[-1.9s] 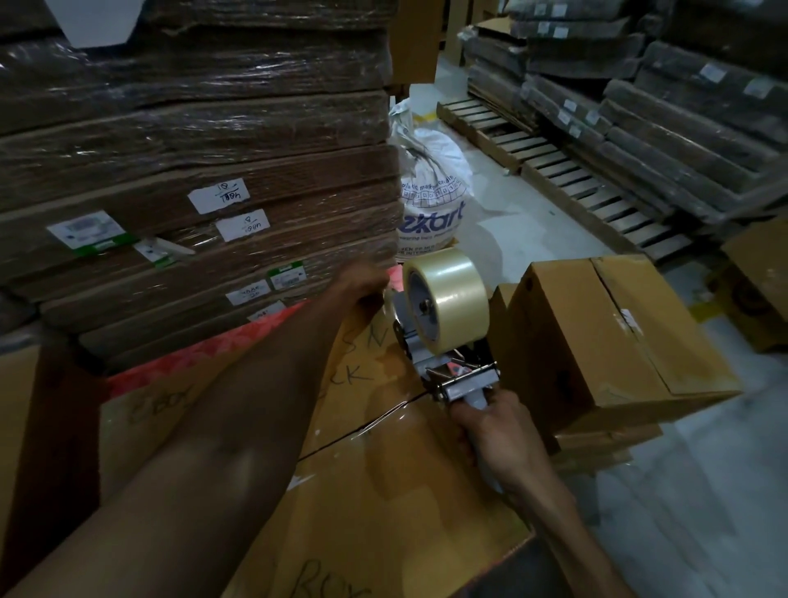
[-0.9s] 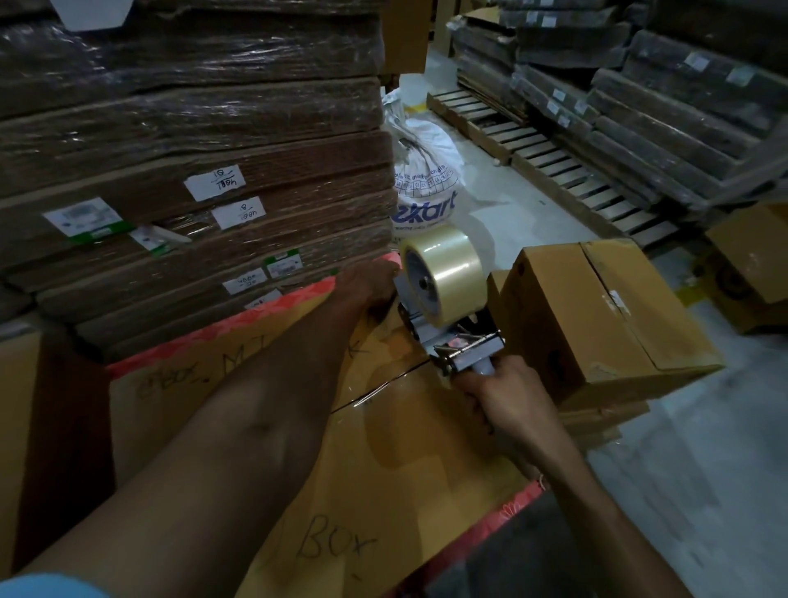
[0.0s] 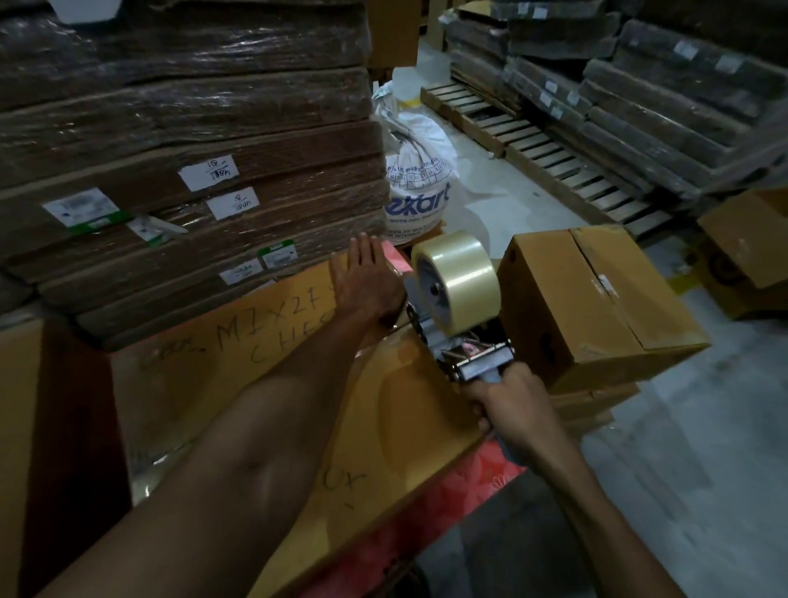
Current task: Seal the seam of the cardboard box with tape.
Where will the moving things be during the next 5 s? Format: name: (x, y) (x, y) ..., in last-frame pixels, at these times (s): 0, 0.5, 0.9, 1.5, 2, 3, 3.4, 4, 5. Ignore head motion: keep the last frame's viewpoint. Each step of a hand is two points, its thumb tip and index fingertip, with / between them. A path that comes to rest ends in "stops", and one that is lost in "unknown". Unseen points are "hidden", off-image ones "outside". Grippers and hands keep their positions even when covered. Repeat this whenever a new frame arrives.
tape gun with clear tape roll: (462, 333) (508, 382) (508, 382) (543, 441) (564, 483) (546, 500) (565, 415) (482, 397) (497, 386)
cardboard box with handwriting: (289, 407) (292, 399) (289, 398) (287, 406) (287, 413) (301, 424) (301, 431) (276, 439) (275, 406)
left hand: (396, 272)/(371, 234) (409, 263)/(369, 230) (434, 325)/(408, 273) (466, 330)/(441, 290) (476, 365)/(468, 339) (504, 381)/(494, 384) (516, 444)/(489, 401) (483, 450)/(467, 405) (340, 256)/(339, 261)
right hand: (465, 391)/(471, 407) (515, 454)/(527, 473) (513, 451)/(518, 449) (558, 526)/(564, 543) (584, 567)/outside (538, 575)/(545, 595) (558, 459)/(549, 474) (484, 456)/(511, 437) (337, 286)/(348, 252)

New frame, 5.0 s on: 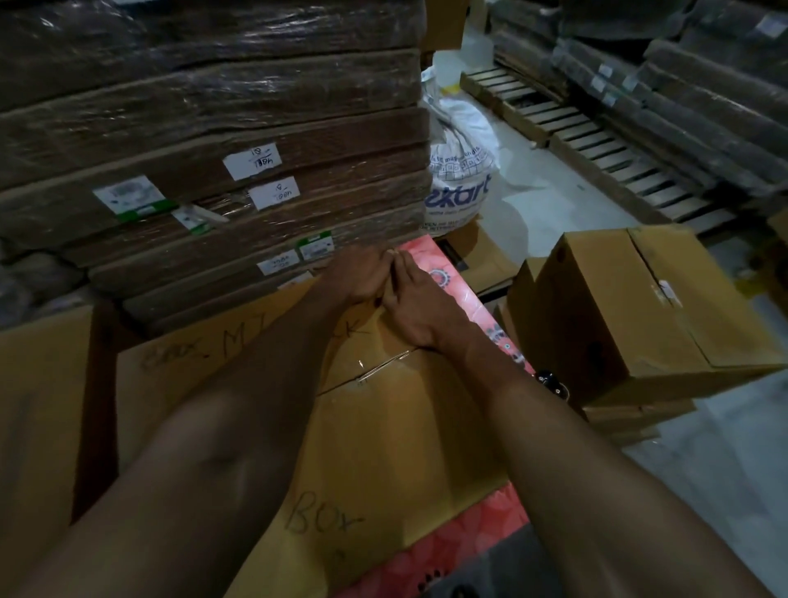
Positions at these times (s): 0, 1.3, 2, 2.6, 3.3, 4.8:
cardboard box with handwriting: (314, 407) (304, 452) (306, 477) (289, 424) (218, 450) outside
left hand: (386, 253)/(383, 257) (462, 367)/(459, 321) (370, 381)/(367, 330) (168, 376)/(139, 380) (32, 493)/outside outside
right hand: (383, 285)/(395, 249) (462, 444)/(473, 387) (440, 539)/(508, 502) (385, 467)/(409, 437) (416, 410)/(449, 305) outside

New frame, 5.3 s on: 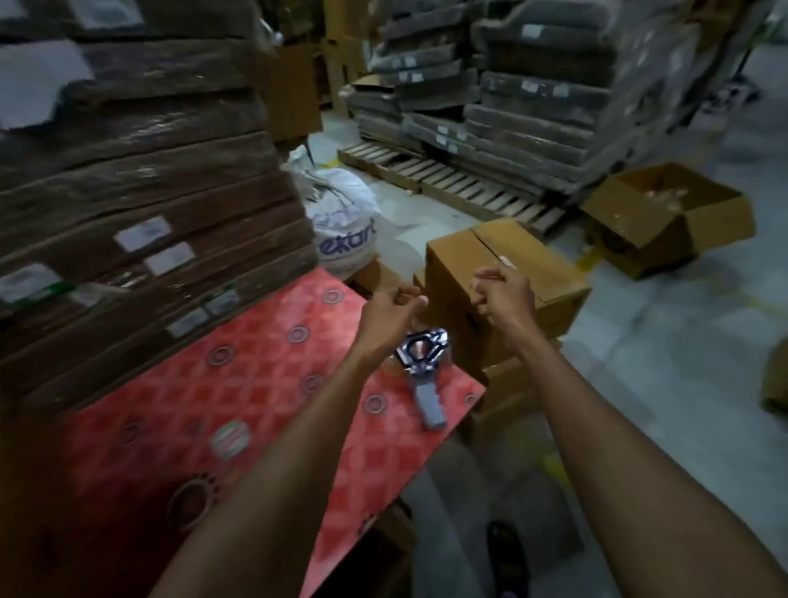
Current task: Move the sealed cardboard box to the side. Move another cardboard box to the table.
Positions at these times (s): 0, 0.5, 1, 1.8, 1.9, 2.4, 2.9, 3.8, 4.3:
tape gun with clear tape roll: (421, 359) (421, 359) (421, 359) (421, 359) (421, 359) (421, 359) (421, 359) (420, 350) (381, 224)
cardboard box with torn white label: (507, 281) (506, 274) (502, 277) (414, 187) (371, 197) (222, 368) (248, 403) (251, 401) (263, 397)
left hand: (422, 304)/(421, 298) (510, 295)/(477, 296) (514, 307)/(484, 303) (396, 225)/(358, 218) (342, 246)/(298, 239) (142, 505)/(74, 501) (177, 512)/(118, 514) (181, 455)/(115, 458) (200, 438)/(144, 422)
right hand: (476, 284)/(474, 278) (561, 269)/(570, 267) (562, 274)/(577, 279) (503, 186)/(522, 179) (465, 200)/(485, 190) (316, 368)/(346, 334) (371, 373)/(376, 374) (404, 402)/(411, 399) (352, 278)/(355, 286)

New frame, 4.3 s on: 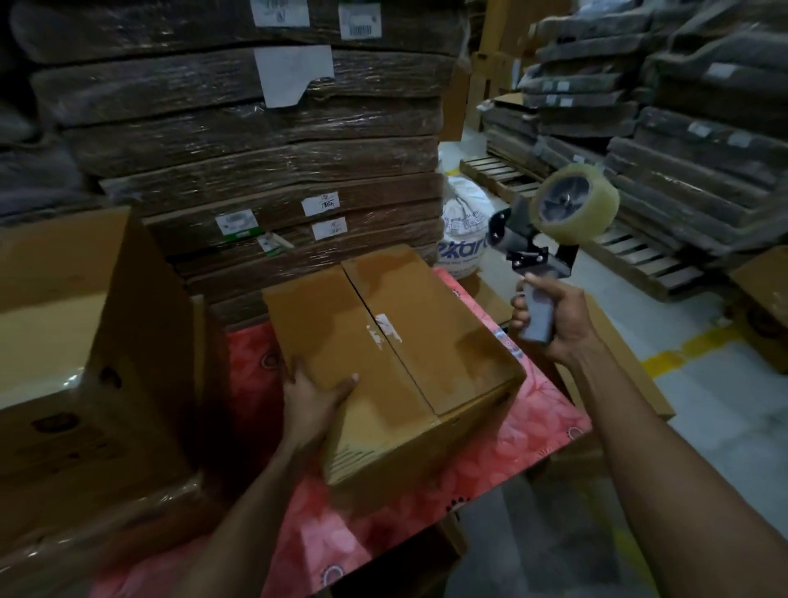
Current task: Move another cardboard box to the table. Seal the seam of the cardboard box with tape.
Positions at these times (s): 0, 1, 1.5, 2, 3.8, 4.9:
tape gun with clear tape roll: (549, 240) (421, 300) (432, 294) (412, 305) (416, 317) (427, 324)
cardboard box with torn white label: (392, 364) (441, 387) (441, 387) (441, 387) (441, 386) (412, 359)
left hand: (361, 377)/(317, 351) (377, 317)/(392, 312) (384, 305)/(398, 302) (362, 287)/(361, 285) (375, 291)/(373, 288) (393, 286)/(360, 259)
right hand: (520, 282)/(522, 290) (430, 354)/(438, 342) (429, 338)/(444, 341) (418, 339)/(430, 345) (430, 352)/(438, 361) (453, 363)/(465, 373)

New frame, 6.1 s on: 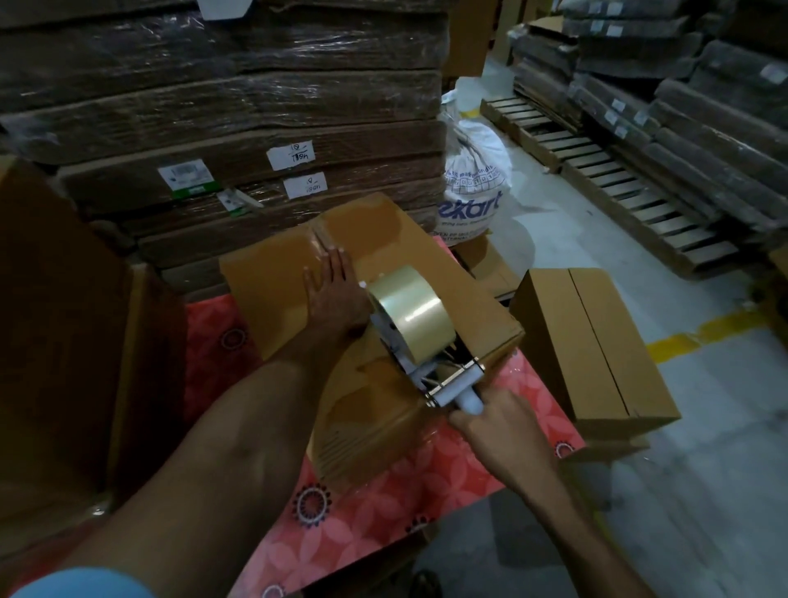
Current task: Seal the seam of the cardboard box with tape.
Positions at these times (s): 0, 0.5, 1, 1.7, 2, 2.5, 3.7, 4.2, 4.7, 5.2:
tape gun with clear tape roll: (421, 345) (461, 382) (431, 341) (467, 421) (461, 423) (462, 425) (503, 409) stops
cardboard box with torn white label: (367, 323) (364, 314) (351, 296) (353, 297) (354, 300) (353, 302) (356, 314) (358, 312) (321, 306) (328, 350)
left hand: (372, 296)/(341, 251) (396, 324)/(368, 282) (368, 302)/(352, 261) (394, 283)/(353, 257) (415, 357)/(422, 317) (410, 355)/(421, 319) (368, 312)/(362, 283) unknown
right hand: (449, 416)/(461, 430) (474, 460)/(487, 478) (445, 413)/(455, 430) (484, 493)/(500, 517) (471, 493)/(484, 511) (450, 503)/(452, 514) (374, 340)/(374, 325) (360, 373)/(372, 336) (413, 273)/(416, 262) (384, 329)/(401, 301)

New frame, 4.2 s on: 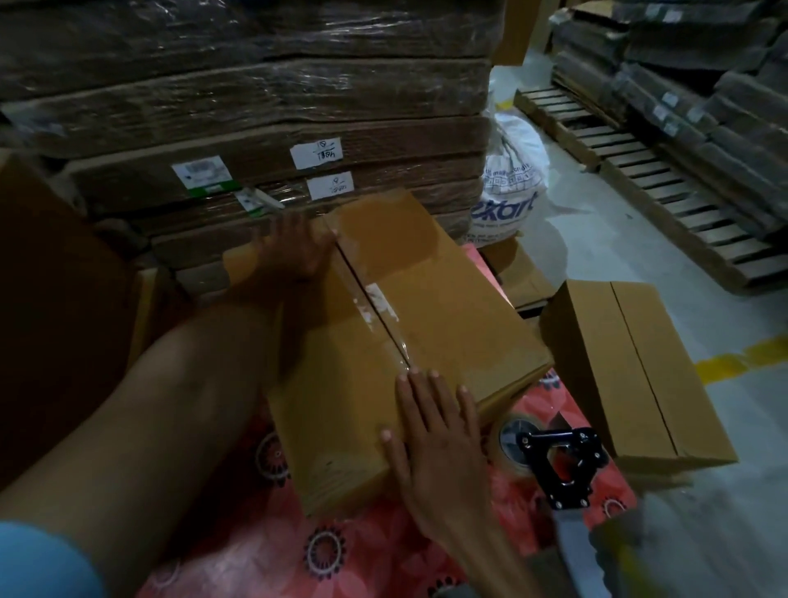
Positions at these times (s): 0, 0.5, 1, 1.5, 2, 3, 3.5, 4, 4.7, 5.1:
tape gun with clear tape roll: (560, 464) (560, 464) (560, 464) (560, 464) (567, 469) (577, 368) (582, 388) (608, 393) (563, 388) (576, 384)
cardboard box with torn white label: (384, 335) (343, 322) (350, 375) (329, 399) (321, 391) (387, 457) (394, 458) stops
right hand: (388, 424)/(403, 377) (452, 300)/(455, 285) (418, 369)/(437, 333) (397, 417)/(416, 373) (542, 519)/(597, 519) (549, 443)/(546, 456) (564, 491)/(548, 484) (586, 493)/(577, 488) (550, 471)/(553, 473) (557, 467)/(557, 476)

